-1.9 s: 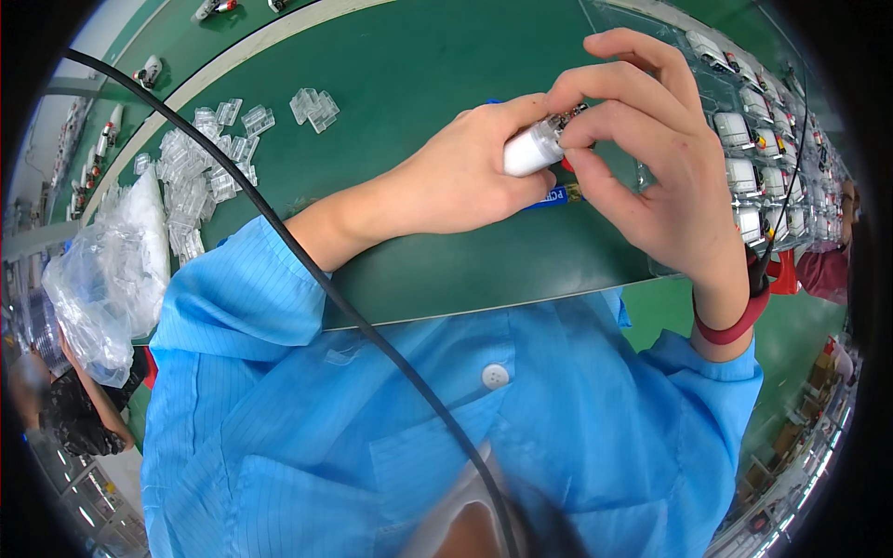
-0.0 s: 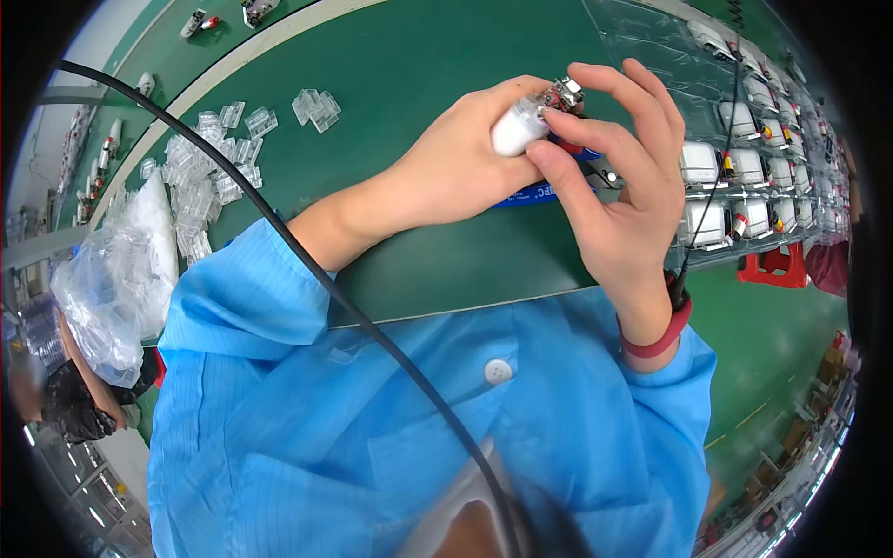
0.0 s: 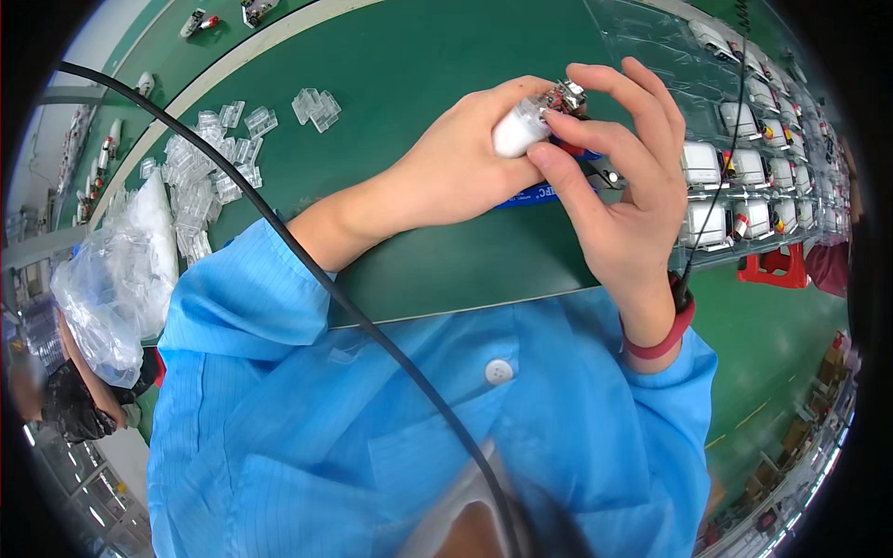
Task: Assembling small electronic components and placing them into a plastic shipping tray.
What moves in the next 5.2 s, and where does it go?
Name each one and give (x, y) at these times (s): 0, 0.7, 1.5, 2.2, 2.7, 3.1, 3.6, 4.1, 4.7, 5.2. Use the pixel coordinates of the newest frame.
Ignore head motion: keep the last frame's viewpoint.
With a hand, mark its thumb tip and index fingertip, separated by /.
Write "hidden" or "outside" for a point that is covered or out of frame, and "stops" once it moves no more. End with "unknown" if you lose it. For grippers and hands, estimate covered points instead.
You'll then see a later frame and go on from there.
white component with circuit board and wires: (529, 124) (530, 123) (529, 120) (469, 43) (513, 100) (521, 115) (523, 118) (527, 124) (515, 112) (516, 111)
blue-handled cutters: (547, 188) (547, 188) (547, 188) (551, 164) (579, 227) (586, 229) (577, 236) (559, 219) (574, 233) (561, 214)
left hand: (555, 160)/(569, 106) (559, 159)/(566, 107) (549, 148)/(552, 78) (512, 80)/outside (534, 120)/(533, 64) (540, 136)/(553, 69) (537, 141)/(552, 75) (531, 145)/(550, 93) (531, 131)/(541, 80) (536, 128)/(543, 84)
right hand: (545, 152)/(555, 130) (550, 158)/(554, 127) (559, 169)/(555, 133) (556, 113)/(568, 95) (586, 143)/(557, 164) (585, 135)/(563, 176) (582, 140)/(571, 175) (553, 163)/(594, 179) (572, 123)/(559, 170) (561, 131)/(581, 148)

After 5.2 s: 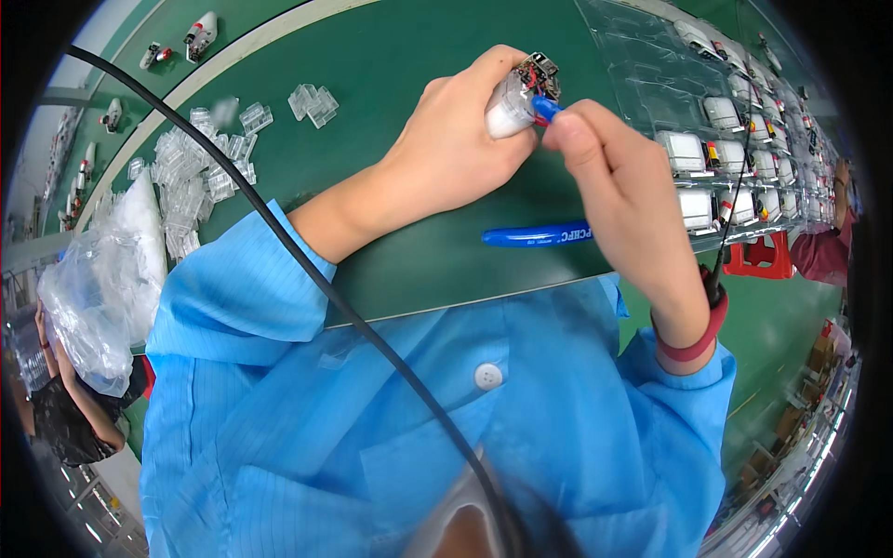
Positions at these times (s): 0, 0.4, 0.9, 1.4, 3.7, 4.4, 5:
white component with circuit board and wires: (516, 103) (517, 105) (505, 89) (499, 78) outside hidden hidden
white component with circuit board and wires: (694, 38) (694, 38) (694, 38) (694, 38) (574, 98) (495, 91) (522, 98)
blue-handled cutters: (561, 202) (560, 214) (556, 200) (531, 154) (550, 192) stops
left hand: (531, 122)/(538, 80) (532, 126)/(536, 79) (524, 114)/(526, 71) (525, 108)/(525, 72) (618, 74)/(625, 86) (533, 122)/(543, 109) (543, 151)/(566, 90)
right hand: (559, 124)/(577, 140) (550, 133)/(558, 160) (559, 103)/(548, 143) (520, 103)/(556, 109) (575, 147)/(649, 75) (584, 143)/(601, 104) (639, 101)/(594, 95)

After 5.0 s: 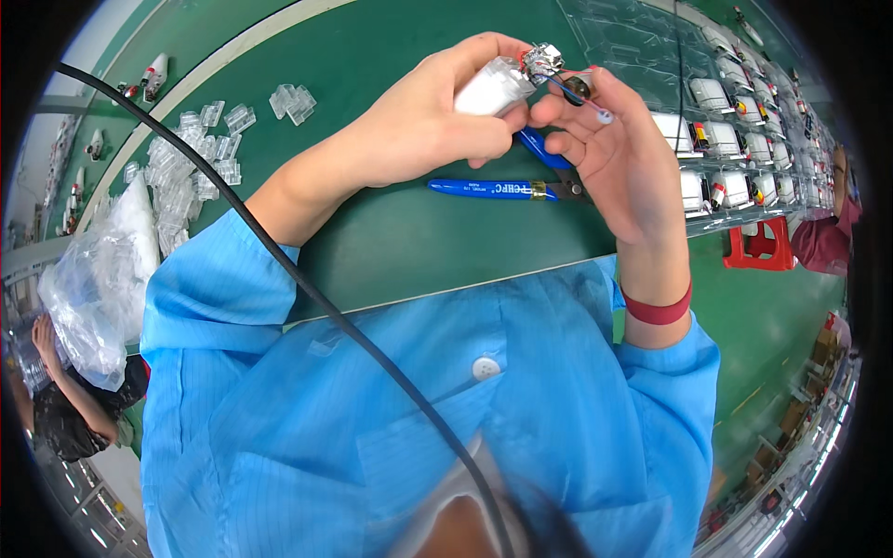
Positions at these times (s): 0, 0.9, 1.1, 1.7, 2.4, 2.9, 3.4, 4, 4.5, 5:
white component with circuit board and wires: (497, 88) (493, 132) (490, 148) (511, 122) (509, 133) (505, 121) (499, 112) (491, 98) (491, 108) (502, 116)
left hand: (510, 135)/(535, 75) (523, 52)/(569, 111) (517, 60)/(562, 150) (542, 185)/(570, 100) (541, 188)/(551, 141) (532, 166)/(557, 118) (532, 165)/(559, 104) (522, 146)/(544, 101) (521, 158)/(540, 106) (535, 166)/(550, 104)
right hand: (610, 78)/(562, 77) (562, 105)/(556, 100) (547, 138)/(546, 122) (571, 135)/(565, 122) (562, 134)/(563, 124) (536, 136)/(539, 122) (517, 129)/(517, 123) (506, 123)/(518, 107) (508, 135)/(522, 111) (521, 142)/(540, 120)

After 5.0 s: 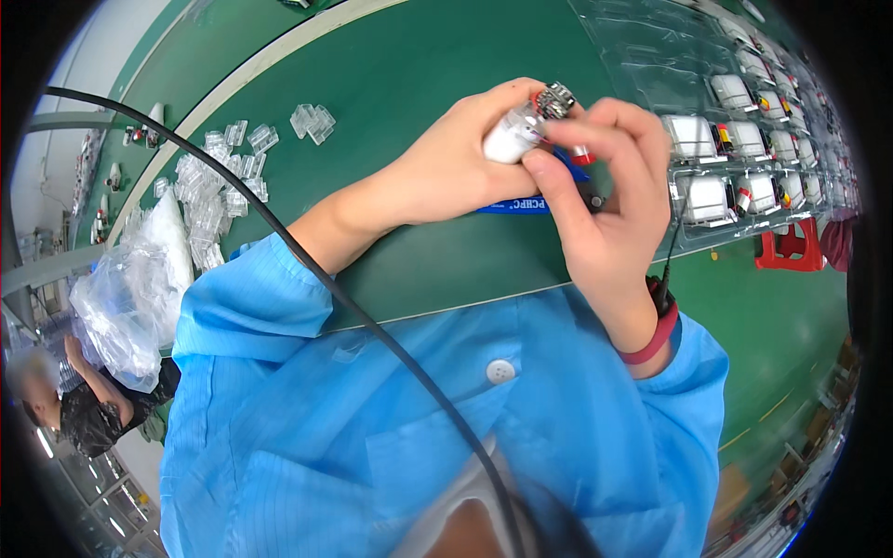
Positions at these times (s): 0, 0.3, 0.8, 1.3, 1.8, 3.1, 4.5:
white component with circuit board and wires: (516, 133) (509, 131) (519, 137) (526, 152) (525, 152) (520, 133) (485, 73)
blue-handled cutters: (527, 201) (527, 201) (527, 201) (527, 201) (527, 201) (527, 201) (553, 227)
left hand: (554, 180)/(567, 115) (546, 183)/(563, 123) (535, 184)/(572, 122) (537, 197)/(569, 144) (521, 192)/(570, 151) (549, 182)/(570, 124) (504, 93)/(497, 41)
right hand: (538, 157)/(554, 135) (534, 156)/(539, 129) (561, 150)/(556, 133) (585, 164)/(573, 143) (573, 154)/(569, 139) (534, 156)/(541, 134) (548, 200)/(558, 175)

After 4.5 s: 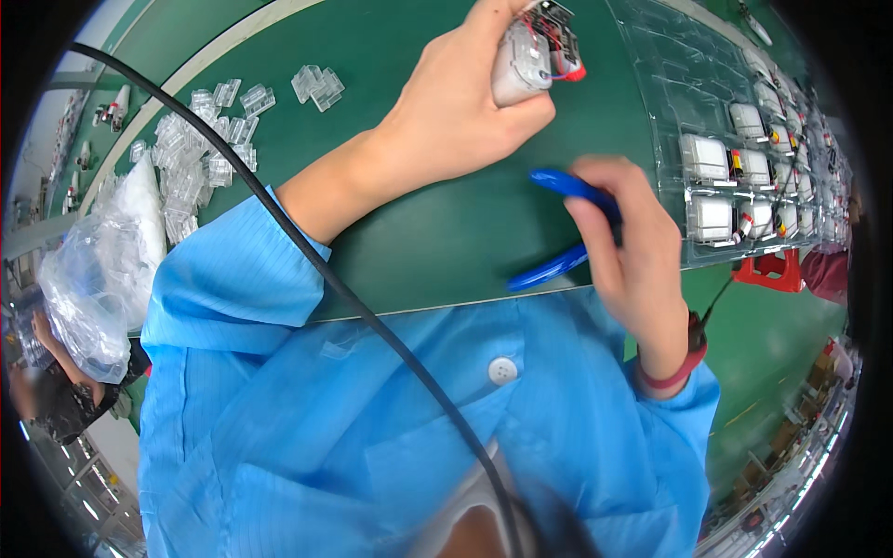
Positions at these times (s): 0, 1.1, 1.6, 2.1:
white component with circuit board and wires: (526, 60) (533, 77) (536, 87) (531, 86)
blue-handled cutters: (575, 230) (568, 176) (569, 206) (610, 201)
left hand: (543, 85)/(545, 30) (552, 108)/(547, 71) (550, 126)/(550, 95) (546, 124)/(557, 83)
right hand: (569, 201)/(584, 177) (592, 111)/(594, 146) (571, 124)/(592, 148) (620, 121)/(617, 151)

